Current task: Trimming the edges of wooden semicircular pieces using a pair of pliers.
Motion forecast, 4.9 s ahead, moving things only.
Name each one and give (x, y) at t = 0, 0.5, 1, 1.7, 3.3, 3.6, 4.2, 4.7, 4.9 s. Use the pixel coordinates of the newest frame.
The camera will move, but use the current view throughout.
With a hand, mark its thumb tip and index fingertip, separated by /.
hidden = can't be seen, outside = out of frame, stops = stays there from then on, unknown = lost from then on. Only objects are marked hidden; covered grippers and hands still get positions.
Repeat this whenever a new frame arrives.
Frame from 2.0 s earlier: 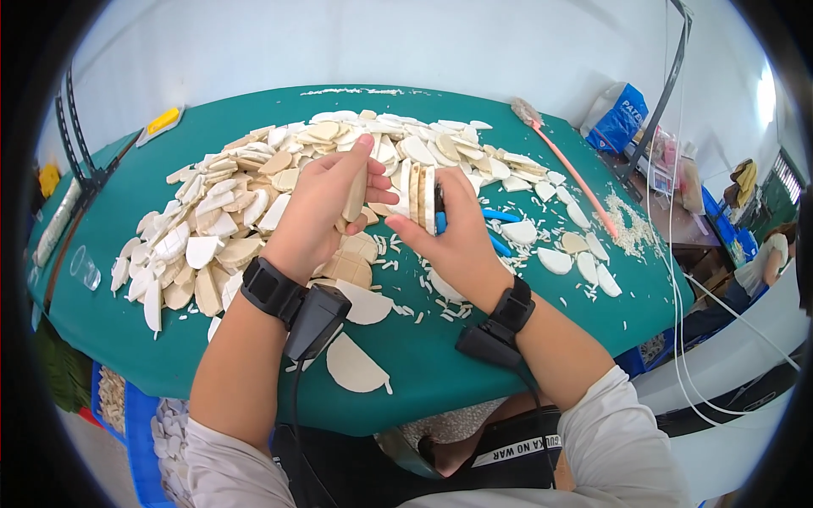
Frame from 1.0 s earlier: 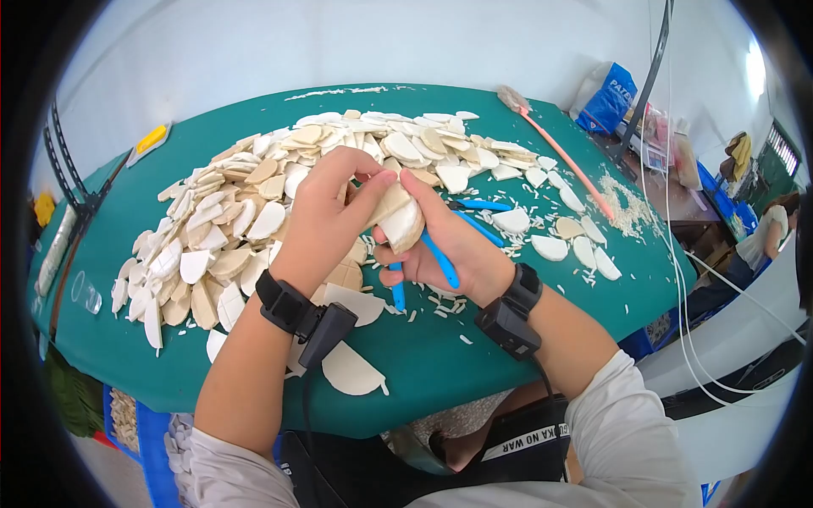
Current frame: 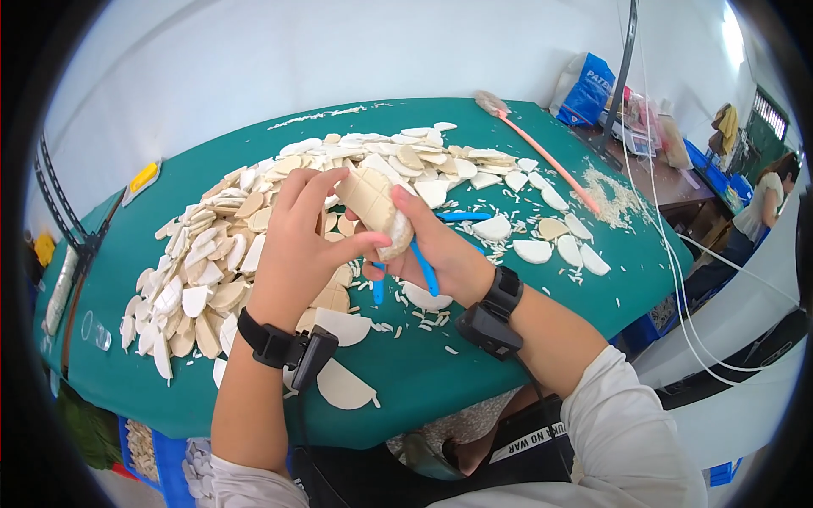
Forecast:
blue-handled pliers: (409, 263) (406, 265) (404, 260) (394, 268) (403, 280) (400, 282) (408, 279) (412, 276) (402, 277)
stack of semicircular wooden pieces: (376, 208) (378, 218) (380, 215) (374, 222) (358, 236) (355, 238) (371, 244) (375, 239) (360, 242)
tan semicircular wooden piece: (322, 232) (322, 226) (304, 227) hidden hidden hidden hidden hidden hidden
left hand: (379, 239)/(342, 181) (376, 255)/(366, 174) (311, 206)/(322, 150) (348, 202)/(357, 179) (379, 268)/(361, 166) (376, 268)/(361, 169) (388, 265)/(386, 179) (389, 262)/(384, 180) (383, 262)/(375, 183)
right hand: (393, 185)/(349, 202) (397, 176)/(342, 197) (394, 176)/(358, 196) (385, 189)/(351, 211) (360, 203)/(343, 242) (363, 196)/(337, 237) (364, 205)/(351, 238) stops

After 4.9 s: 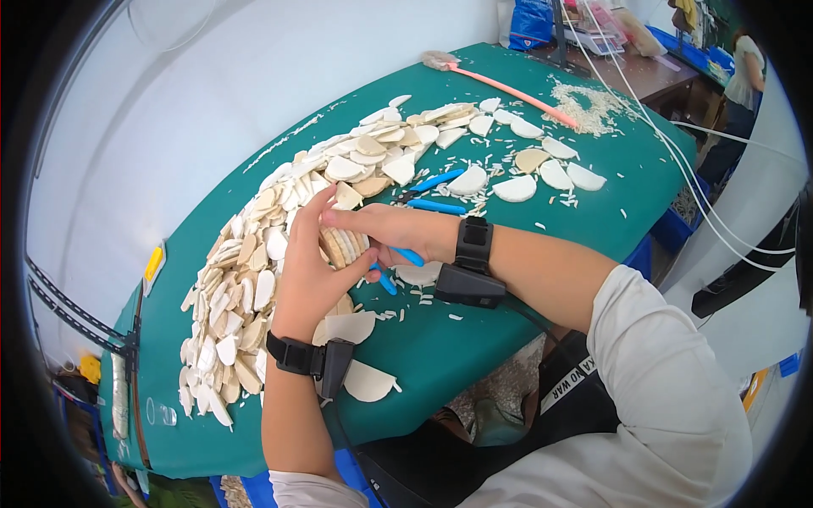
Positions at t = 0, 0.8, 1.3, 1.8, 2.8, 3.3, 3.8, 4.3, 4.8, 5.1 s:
blue-handled pliers: (396, 260) (365, 211) (347, 218) (346, 211) (352, 222) (352, 225) (349, 229) stops
stack of semicircular wooden pieces: (344, 244) (274, 225) (284, 233) (296, 232) stops
left hand: (370, 254)/(334, 188) (242, 216)/(277, 198) (254, 218)/(285, 208) (265, 215)/(294, 203) (271, 211)/(294, 202) (277, 213)/(296, 207) (267, 219)/(292, 209) stops
right hand: (329, 212)/(336, 245) (345, 230)/(351, 196) (354, 233)/(326, 193) (361, 224)/(335, 194) (364, 232)/(340, 199) (365, 234)/(346, 205) (361, 240)/(344, 211) stops

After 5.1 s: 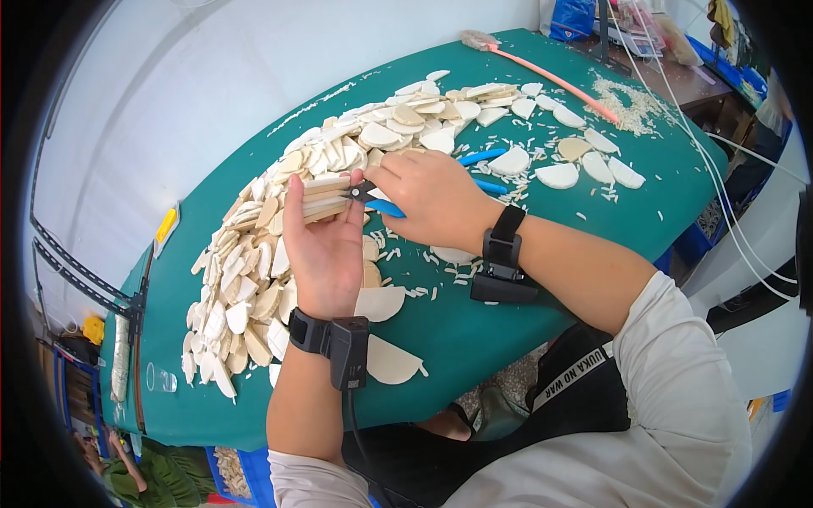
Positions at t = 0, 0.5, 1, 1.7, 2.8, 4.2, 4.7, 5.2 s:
blue-handled pliers: (377, 202) (380, 204) (380, 208) (372, 216) (375, 219) (379, 213) (380, 210) (379, 218)
left hand: (291, 177)/(322, 171) (292, 178)/(326, 172) (299, 177)/(326, 171) (307, 179)/(336, 172) (312, 179)/(343, 173) (301, 179)/(331, 174) (300, 179)/(333, 171) (296, 184)/(333, 175)

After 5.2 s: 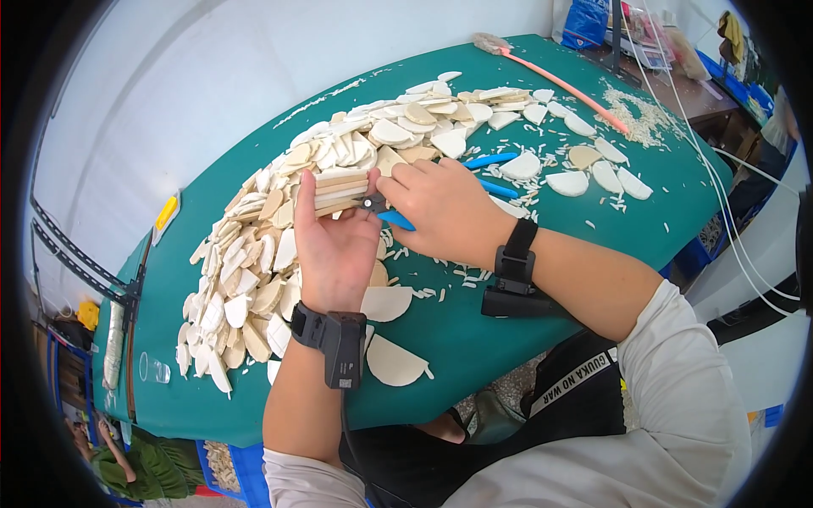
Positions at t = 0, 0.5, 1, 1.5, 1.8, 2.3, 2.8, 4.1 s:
stack of semicircular wooden pieces: (340, 190) (344, 189) (347, 190) (347, 191) (352, 194) (351, 193) (353, 195) (358, 196)
left hand: (306, 175)/(343, 169) (312, 173)/(344, 167) (316, 170)/(345, 164) (321, 172)/(348, 166) (329, 173)/(355, 172) (322, 170)/(354, 171) (328, 171)/(354, 172) (328, 172)/(359, 177)
right hand: (398, 223)/(386, 187) (395, 229)/(385, 191) (392, 235)/(386, 203) (390, 230)/(379, 190) (390, 234)/(385, 199) (392, 237)/(384, 196) (391, 239)/(383, 195) (386, 245)/(383, 206)

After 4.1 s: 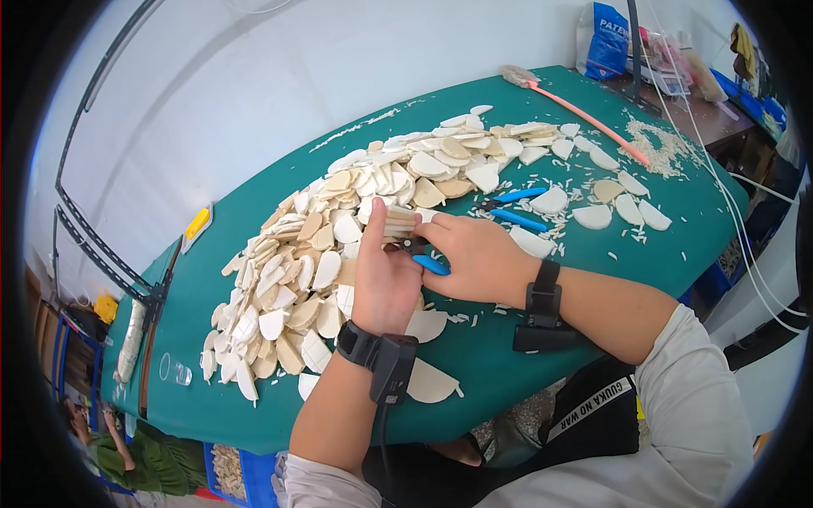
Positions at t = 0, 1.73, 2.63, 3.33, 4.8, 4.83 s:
blue-handled pliers: (424, 258) (443, 229) (449, 213) (425, 254) (440, 223) (442, 221)
white semicircular wooden piece: hidden hidden hidden (250, 333) (369, 230) (366, 230)
right hand: (424, 272)/(422, 235) (432, 246)/(430, 215) (429, 224)/(432, 186) (421, 262)/(409, 229) (435, 235)/(431, 205) (439, 232)/(435, 202)

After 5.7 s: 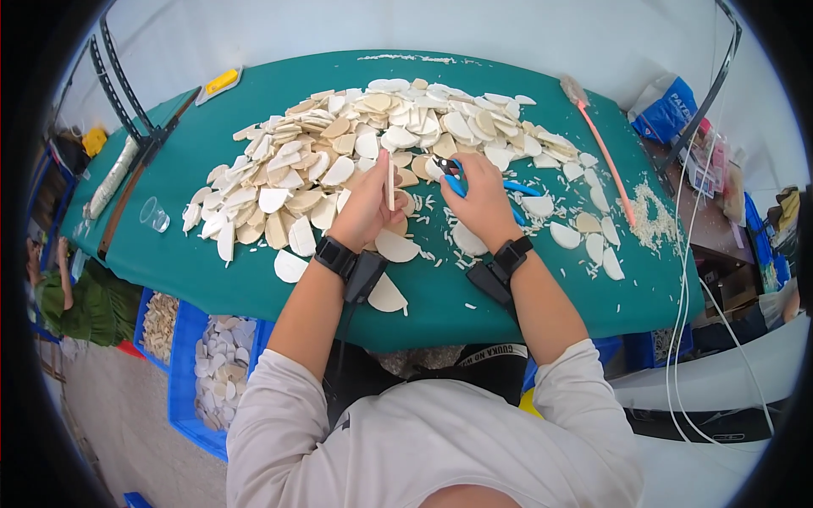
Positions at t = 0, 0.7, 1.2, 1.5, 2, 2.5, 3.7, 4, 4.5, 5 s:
blue-handled pliers: (452, 179) (444, 191) (442, 194) (439, 200) (435, 200) (435, 203) (423, 196) (423, 198) (433, 187) (405, 206)
white semicircular wooden piece: (390, 182) (396, 185) (404, 191) (405, 196) (403, 196) (404, 198) (390, 191) (390, 191) (396, 192) hidden
left hand: (389, 156)/(400, 166) (425, 190)/(419, 190) (428, 200)/(420, 196) (424, 205)/(419, 196) (420, 208)/(415, 194) (419, 209)/(416, 193) (408, 199)/(407, 193) (408, 199)/(406, 192) (415, 196)/(410, 190) (404, 205)/(409, 194)
right hand: (445, 183)/(454, 162) (440, 198)/(445, 178) (439, 204)/(444, 182) (436, 206)/(440, 185) (436, 206)/(438, 189) (436, 208)/(438, 193) (429, 206)/(434, 190) (431, 205)/(434, 189) (424, 198)/(431, 178) (411, 211)/(414, 195)

